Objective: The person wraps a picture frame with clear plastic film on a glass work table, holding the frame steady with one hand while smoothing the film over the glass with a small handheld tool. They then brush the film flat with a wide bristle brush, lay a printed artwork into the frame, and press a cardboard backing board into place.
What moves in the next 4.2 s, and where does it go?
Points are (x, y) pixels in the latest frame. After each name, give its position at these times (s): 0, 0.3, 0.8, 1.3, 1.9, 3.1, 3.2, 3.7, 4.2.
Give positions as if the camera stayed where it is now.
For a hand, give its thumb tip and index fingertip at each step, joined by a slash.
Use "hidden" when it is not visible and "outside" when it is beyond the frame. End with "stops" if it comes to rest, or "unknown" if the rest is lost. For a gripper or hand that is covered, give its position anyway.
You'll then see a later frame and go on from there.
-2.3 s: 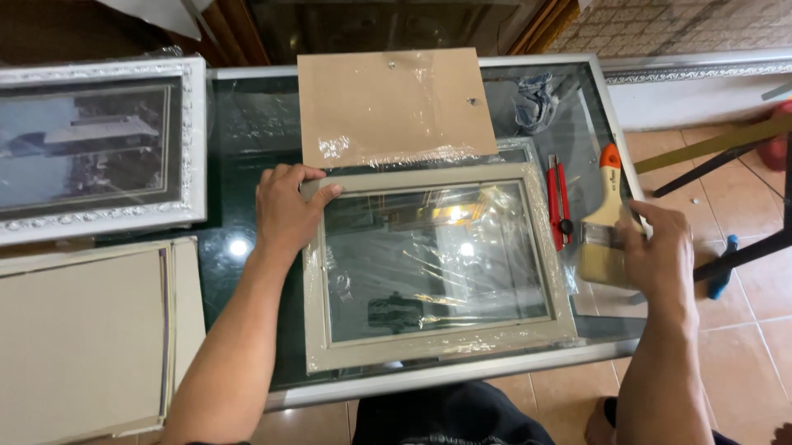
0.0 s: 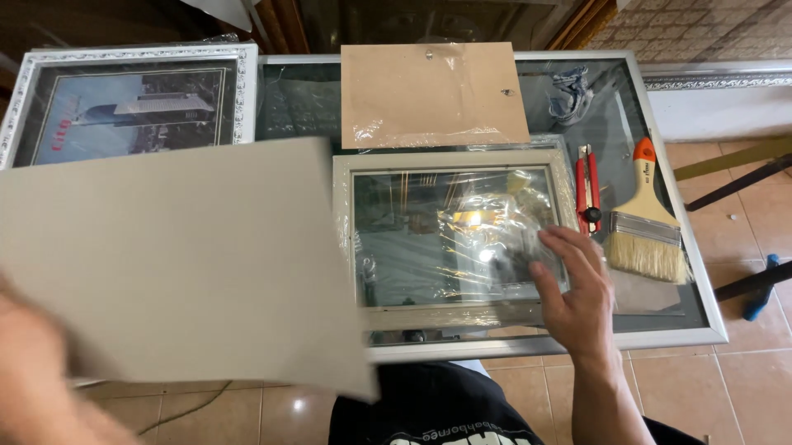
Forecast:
red tulip print with grey back: (179, 266) (426, 218) (505, 275) (455, 232) stops
clear plastic film: (427, 131) (427, 131) (427, 131) (427, 131) (422, 133) (438, 212) (443, 216) (448, 222) (450, 235)
left hand: (19, 253)/(38, 259) (296, 200)/(295, 200) (365, 263)/(362, 259) (399, 256)/(384, 218) (373, 155)/(344, 136) (400, 258)/(418, 243) (391, 260)/(407, 246) (455, 299)/(448, 249) (478, 326)/(457, 270)
right hand: (533, 266)/(537, 236) (530, 258)/(526, 244) (602, 260)/(595, 236) (502, 267)/(518, 215) (480, 236)/(493, 180) (476, 200)/(463, 195) (490, 210)/(502, 214) (505, 281)/(498, 238) (550, 252)/(545, 231)

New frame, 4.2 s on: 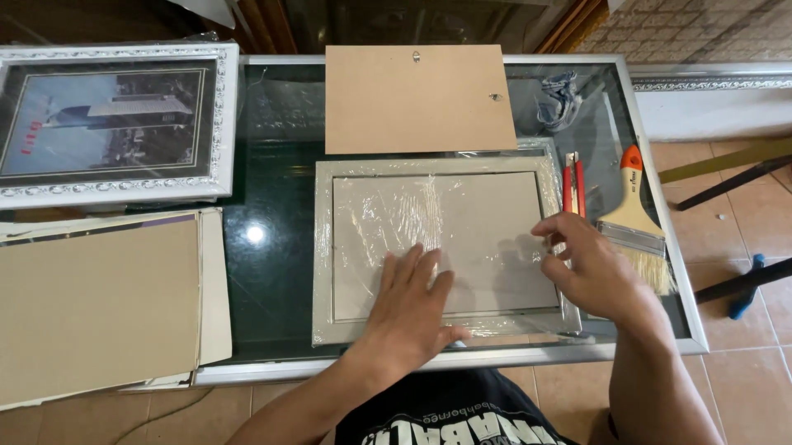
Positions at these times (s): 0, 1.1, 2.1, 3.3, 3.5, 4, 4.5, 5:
brown backing board with metal hangers: (418, 99) (418, 99) hidden (438, 254) (442, 254) (438, 245) (434, 240) (439, 236)
left hand: (467, 332)/(447, 275) (475, 335)/(460, 271) (466, 337)/(456, 293) (365, 297)/(335, 256) (373, 298)/(344, 255) (373, 187)/(376, 170) (383, 179)/(384, 169) (372, 178)/(369, 176)
right hand: (540, 260)/(536, 238) (506, 143)/(522, 101) unknown

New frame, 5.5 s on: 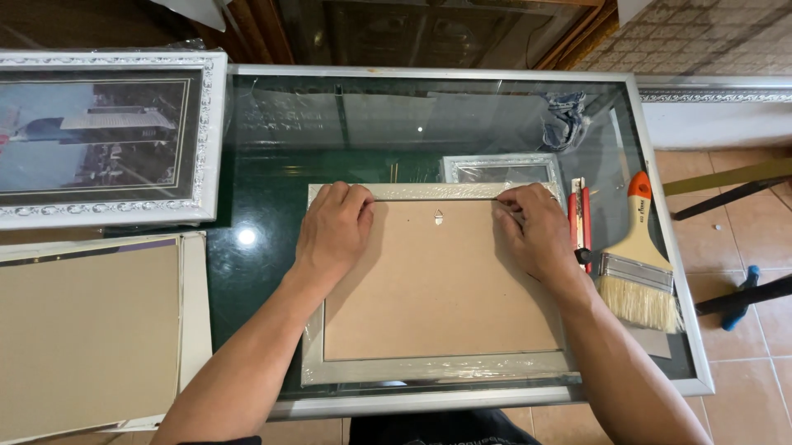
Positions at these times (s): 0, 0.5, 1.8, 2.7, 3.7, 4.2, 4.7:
brown backing board with metal hangers: (441, 278) (442, 277) (452, 273) (445, 278) (447, 263) (451, 272) (453, 274)
beige picture frame with glass: (441, 281) (442, 278) (451, 273) (445, 279) (448, 266) (452, 273) (453, 275)
left hand: (371, 208)/(367, 206) (367, 215)/(363, 211) (334, 270)/(332, 271) (366, 356)/(360, 356) (381, 184)/(380, 189) (348, 242)/(339, 245) (338, 269)/(334, 274)
right hand: (496, 215)/(500, 201) (508, 221)/(510, 208) (560, 269)/(568, 276) (541, 349)/(538, 354) (513, 189)/(509, 187) (551, 250)/(563, 254) (571, 274)/(571, 283)

